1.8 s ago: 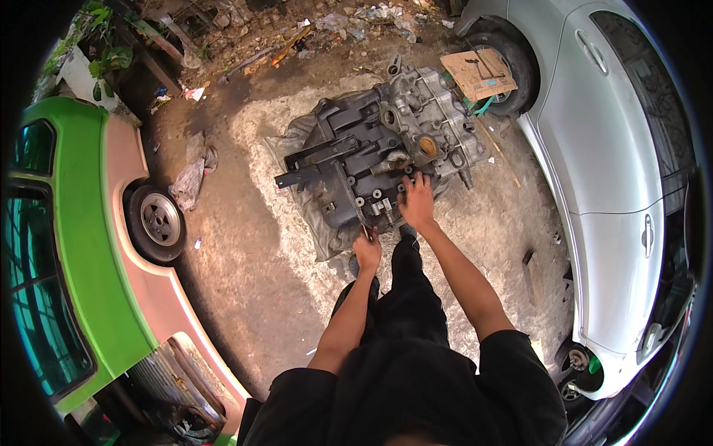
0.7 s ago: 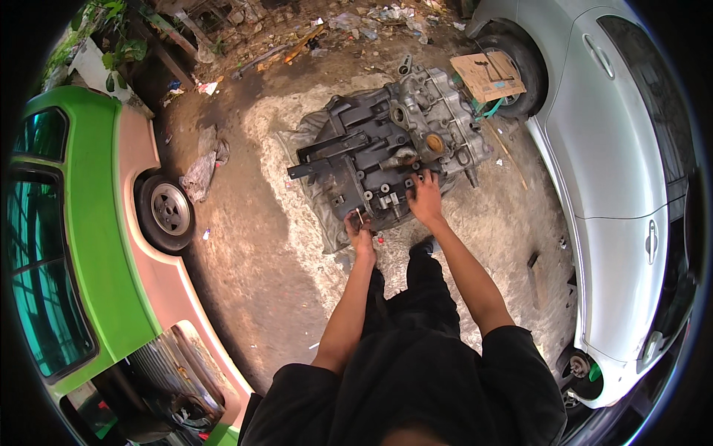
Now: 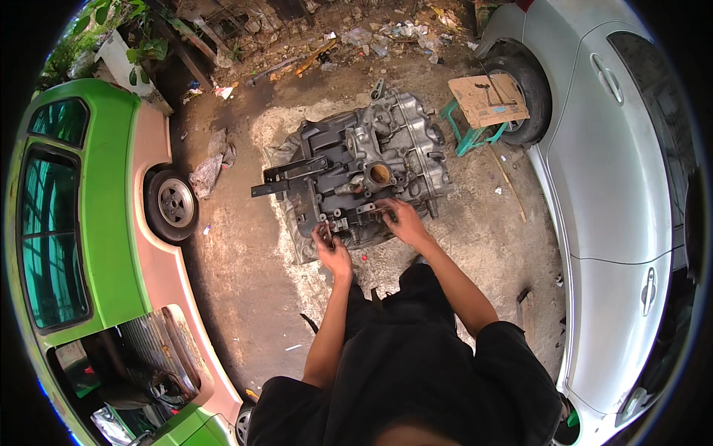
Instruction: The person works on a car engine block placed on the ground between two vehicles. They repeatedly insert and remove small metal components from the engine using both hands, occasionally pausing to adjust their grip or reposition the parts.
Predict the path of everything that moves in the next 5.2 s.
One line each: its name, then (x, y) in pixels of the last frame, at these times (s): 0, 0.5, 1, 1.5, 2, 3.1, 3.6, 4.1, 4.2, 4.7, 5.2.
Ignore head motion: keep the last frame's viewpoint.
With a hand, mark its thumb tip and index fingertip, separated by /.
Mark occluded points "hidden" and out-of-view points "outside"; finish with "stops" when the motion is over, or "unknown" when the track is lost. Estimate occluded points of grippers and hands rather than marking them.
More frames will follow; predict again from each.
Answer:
small silver wrench: (329, 233) (450, 191) (489, 147) (498, 106) (493, 86) (486, 96) (496, 85) (487, 130) (481, 144) (466, 185) (398, 238)
small dark bolt: hidden hidden hidden hidden hidden (489, 94) (503, 84) (496, 130) (491, 145) (477, 186) (411, 241)
left hand: (336, 239)/(325, 224) (450, 200)/(450, 181) (490, 151)/(489, 137) (501, 110)/(495, 99) (496, 90)/(490, 83) (489, 95)/(481, 90) (502, 84)/(490, 81) (496, 129)/(484, 124) (492, 144)/(478, 137) (477, 189)/(466, 176) (414, 244)/(397, 228)
right hand: (386, 215)/(379, 202) (483, 205)/(484, 191) (514, 159)/(513, 149) (517, 119)/(514, 114) (507, 100)/(504, 97) (489, 97)/(488, 92) (505, 87)/(504, 83) (499, 134)/(497, 130) (494, 148)/(492, 145) (480, 191)/(479, 184) (416, 243)/(415, 239)

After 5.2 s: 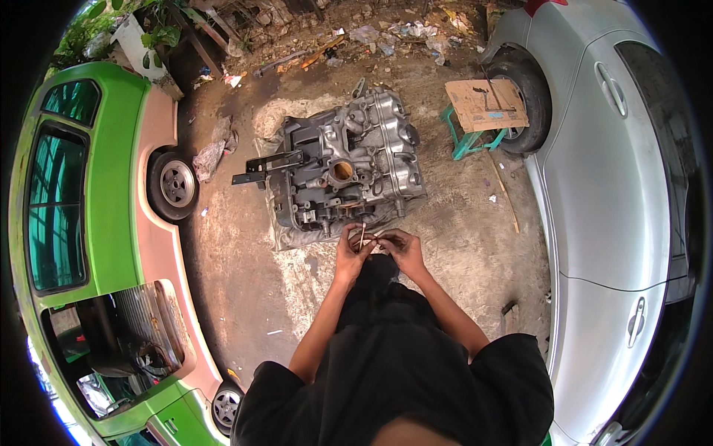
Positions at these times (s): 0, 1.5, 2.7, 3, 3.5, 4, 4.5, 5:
small silver wrench: (362, 234) (305, 235) (317, 243) (318, 245) (318, 245) (316, 241) (323, 251) (317, 251)
small dark bolt: (375, 239) (332, 213) hidden hidden hidden hidden hidden hidden
left hand: (377, 242)/(363, 225) (311, 233)/(303, 228) (321, 235)/(316, 234) stops
right hand: (380, 242)/(380, 237) (331, 216)/(332, 210) (331, 207)/(332, 198) (331, 208)/(333, 198) (330, 203)/(331, 195) (354, 230)/(340, 200) unknown

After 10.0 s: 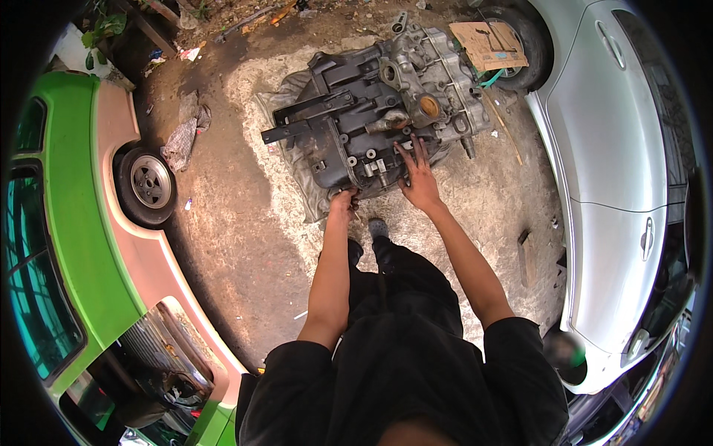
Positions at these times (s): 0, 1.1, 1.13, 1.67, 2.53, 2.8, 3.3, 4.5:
left hand: (355, 188)/(354, 188) (353, 185)/(350, 185) (352, 185)/(349, 185) (350, 187)/(347, 187) (344, 202)/(344, 195) (351, 197)/(353, 192) (364, 193)/(366, 187) (359, 191)/(362, 190)

